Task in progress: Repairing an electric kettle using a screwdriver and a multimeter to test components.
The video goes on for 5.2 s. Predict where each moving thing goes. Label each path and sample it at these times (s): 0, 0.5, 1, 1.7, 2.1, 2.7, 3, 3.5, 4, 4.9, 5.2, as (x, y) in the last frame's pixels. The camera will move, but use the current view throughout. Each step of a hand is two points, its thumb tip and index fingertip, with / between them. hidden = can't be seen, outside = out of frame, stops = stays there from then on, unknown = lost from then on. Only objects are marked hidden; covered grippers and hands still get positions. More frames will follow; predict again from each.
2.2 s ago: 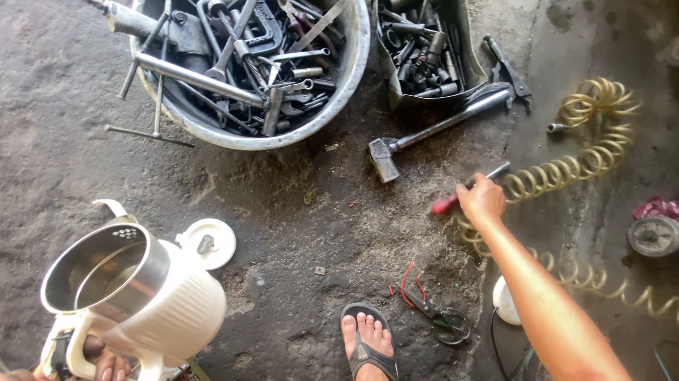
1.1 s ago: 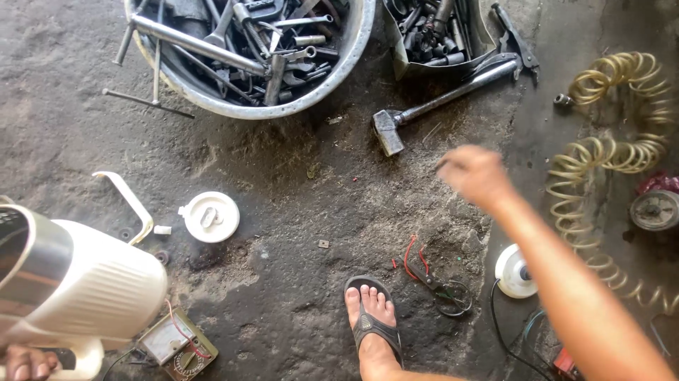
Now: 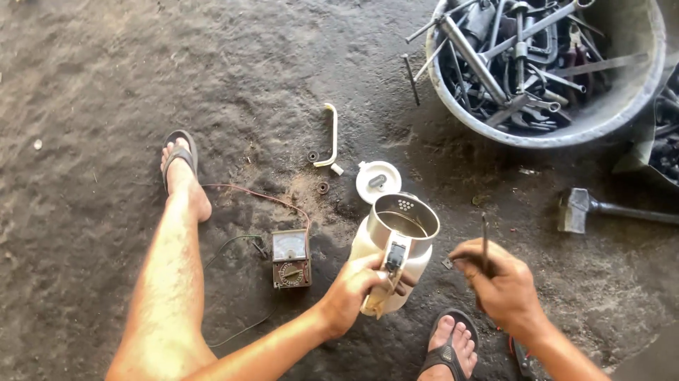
white electric kettle: (395, 252) (362, 257) (355, 258) (363, 251) (369, 245) (375, 244) (380, 241) (376, 241) stops
red-handled screwdriver: (486, 254) (405, 304) (411, 292) (407, 279) (499, 231) (540, 216) (509, 243) (484, 251) (472, 264) (450, 300) (453, 300)
left hand: (380, 270)/(406, 268) (371, 258)/(401, 271) (368, 249)/(403, 284) (374, 261)/(402, 272) (391, 275)/(408, 264) (389, 269)/(408, 264) (390, 270)/(410, 265) (390, 270)/(411, 261) stops
right hand: (461, 265)/(455, 257) (405, 288)/(387, 262) (415, 290)/(378, 252) (409, 281)/(375, 244) (496, 219)/(491, 176) (504, 249)/(482, 244) (455, 261)/(442, 256) (433, 266)/(426, 258) (426, 274)/(420, 268) (407, 306)/(395, 289) (405, 298)/(399, 280)

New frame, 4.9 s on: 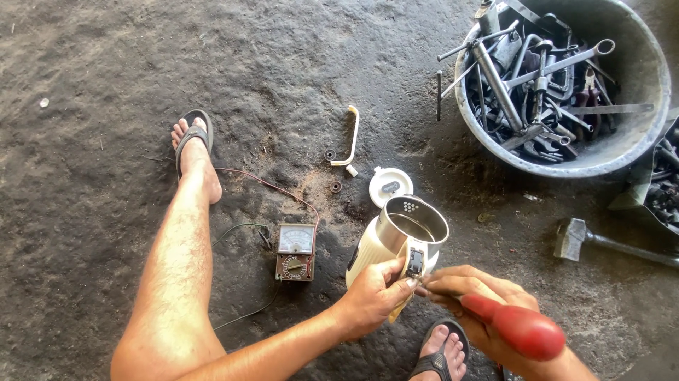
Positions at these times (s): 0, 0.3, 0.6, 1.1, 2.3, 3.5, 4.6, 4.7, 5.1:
white electric kettle: (396, 248) (395, 248) (396, 249) (398, 246) (393, 244) (385, 244) (391, 244) (387, 244) (381, 251)
red-handled screwdriver: (483, 307) (484, 308) (487, 295) (490, 299) (479, 296) (499, 305) (500, 280) (497, 279) (483, 289)
left hand: (416, 280)/(429, 270) (415, 280)/(427, 270) (418, 282)/(427, 274) (419, 283)/(428, 272) (420, 282)/(427, 264) (419, 277)/(421, 256) (426, 288)/(420, 255) (425, 287)/(420, 255) (416, 281)/(412, 256)
right hand: (436, 310)/(428, 291) (433, 302)/(432, 283) (439, 298)/(435, 281) (438, 302)/(434, 283) (431, 291)/(430, 275) (428, 282)/(439, 272) (435, 279)/(437, 264) (435, 280)/(436, 265) (422, 286)/(427, 275)

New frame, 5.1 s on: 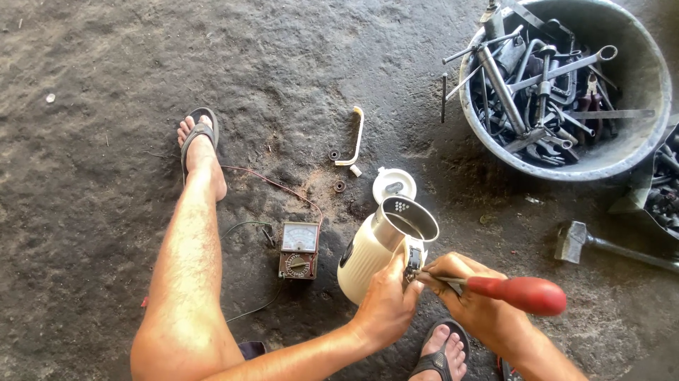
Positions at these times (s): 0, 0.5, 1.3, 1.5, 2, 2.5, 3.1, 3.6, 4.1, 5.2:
white electric kettle: (385, 250) (390, 249) (385, 242) (396, 233) (412, 252) (408, 248) (401, 246) (420, 243) (335, 178) (255, 179)
red-handled screwdriver: (486, 287) (493, 282) (499, 284) (538, 269) (651, 223) (672, 214) (655, 216) (527, 243) (467, 220) (467, 220)
small white switch button: (355, 170) (355, 170) (355, 170) (355, 170) (355, 170) (355, 170) (355, 170) (355, 170) hidden (376, 158)
left hand: (420, 279)/(415, 255) (424, 275)/(420, 264) (417, 273)/(412, 245) (418, 275)/(414, 252) (401, 262)/(411, 278) (396, 255)/(401, 279) (391, 252)/(407, 273) (383, 244)/(409, 276) (242, 179)/(327, 182) (210, 179)/(291, 173)
right hand: (426, 284)/(431, 273) (430, 280)/(432, 267) (421, 274)/(429, 269) (436, 267)/(441, 260) (515, 236)/(518, 236) (522, 236)/(524, 236) (518, 235)/(521, 238) (500, 267)/(505, 274) (468, 229)/(477, 225) (373, 151)/(372, 149)

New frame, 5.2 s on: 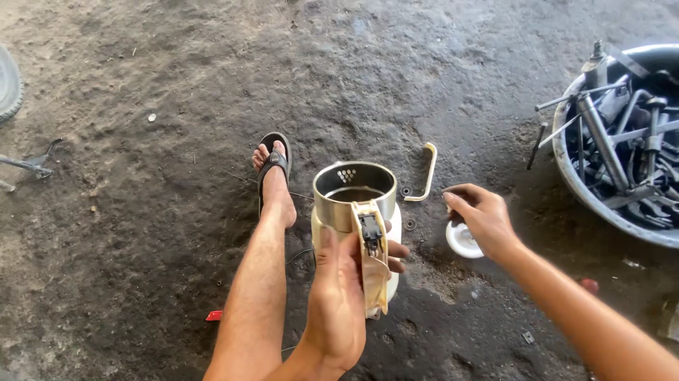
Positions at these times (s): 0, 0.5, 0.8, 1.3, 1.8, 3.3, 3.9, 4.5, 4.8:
white electric kettle: (356, 233) (456, 289) (468, 312) (470, 310) (461, 292) (463, 299) (461, 305) (466, 309) (465, 309)
small white switch button: (450, 206) (508, 324) (514, 350) (501, 347) (468, 372) (514, 326) (495, 337) stops
left hand: (318, 230)/(388, 228) (413, 291)/(472, 314) (456, 331)/(494, 355) (477, 335)/(490, 363) (443, 293)/(481, 324) (441, 305)/(486, 339) (460, 321)/(492, 351) (474, 330)/(498, 362) (475, 330)/(498, 360)
right hand: (447, 199)/(444, 195) (513, 322)/(497, 299) (521, 364)/(502, 327) (510, 354)/(501, 336) (543, 333)/(540, 321) (514, 336)/(508, 307) (500, 356)/(498, 320) stops

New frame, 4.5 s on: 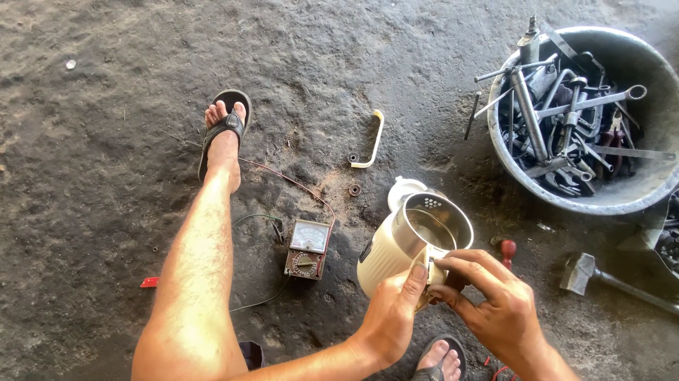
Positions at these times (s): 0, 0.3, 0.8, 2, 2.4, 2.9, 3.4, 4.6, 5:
white electric kettle: (412, 248) (411, 248) (409, 248) (408, 260) (407, 260) (405, 260) (410, 255) (433, 275) (432, 268)
small white switch button: (437, 272) (435, 272) (441, 268) (444, 275) (441, 275) (437, 277) (441, 279) (459, 312) (461, 314)
left hand: (416, 264)/(438, 295) (417, 265)/(438, 294) (419, 263)/(438, 290) (417, 260)/(444, 294) (417, 259)/(445, 295) (415, 256)/(450, 277) (420, 254)/(441, 295) (451, 345)/(459, 315) (454, 346)/(460, 320)
right hand: (436, 288)/(442, 258) (437, 291)/(441, 260) (443, 282)/(443, 259) (453, 282)/(447, 269) (451, 284)/(444, 272) (461, 291)/(444, 281) (451, 296)/(441, 271) (464, 332)/(468, 299) (466, 332)/(471, 299)

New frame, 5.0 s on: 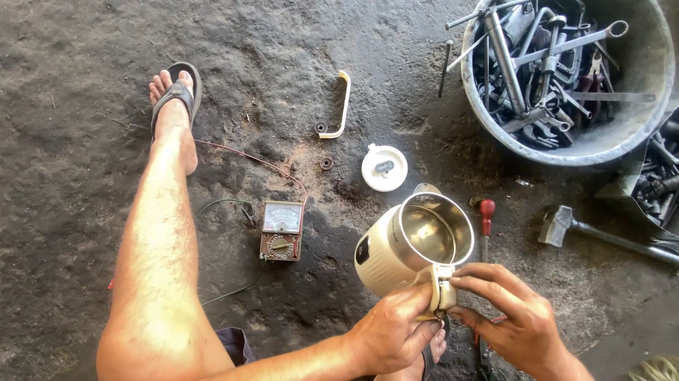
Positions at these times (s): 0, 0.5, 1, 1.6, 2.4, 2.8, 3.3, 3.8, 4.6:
white electric kettle: (414, 249) (413, 251) (415, 252) (366, 263) (360, 244) (368, 228) (389, 195) (388, 218) (391, 214)
cream kettle handle cover: (344, 107) (344, 107) (344, 107) (344, 107) (354, 107) (441, 117) (503, 259) (432, 281) (418, 264)
small white switch button: (447, 292) (448, 285) (431, 281) (378, 288) (375, 265) (382, 248) (397, 206) (413, 231) hidden
left hand: (440, 327)/(446, 300) (442, 329)/(452, 286) (429, 317)/(442, 284) (363, 286)/(390, 291) (355, 268)/(386, 268) (353, 246)/(394, 249) (354, 209)/(411, 208) (378, 231)/(431, 235) (410, 260)/(431, 246)
right hand: (453, 310)/(456, 277) (454, 302)/(456, 268) (465, 265)/(461, 236) (400, 182)/(401, 163) (360, 146)/(349, 138) (435, 143)/(449, 94) (499, 232)/(507, 167) (423, 253)/(422, 188) (419, 266)/(427, 217)

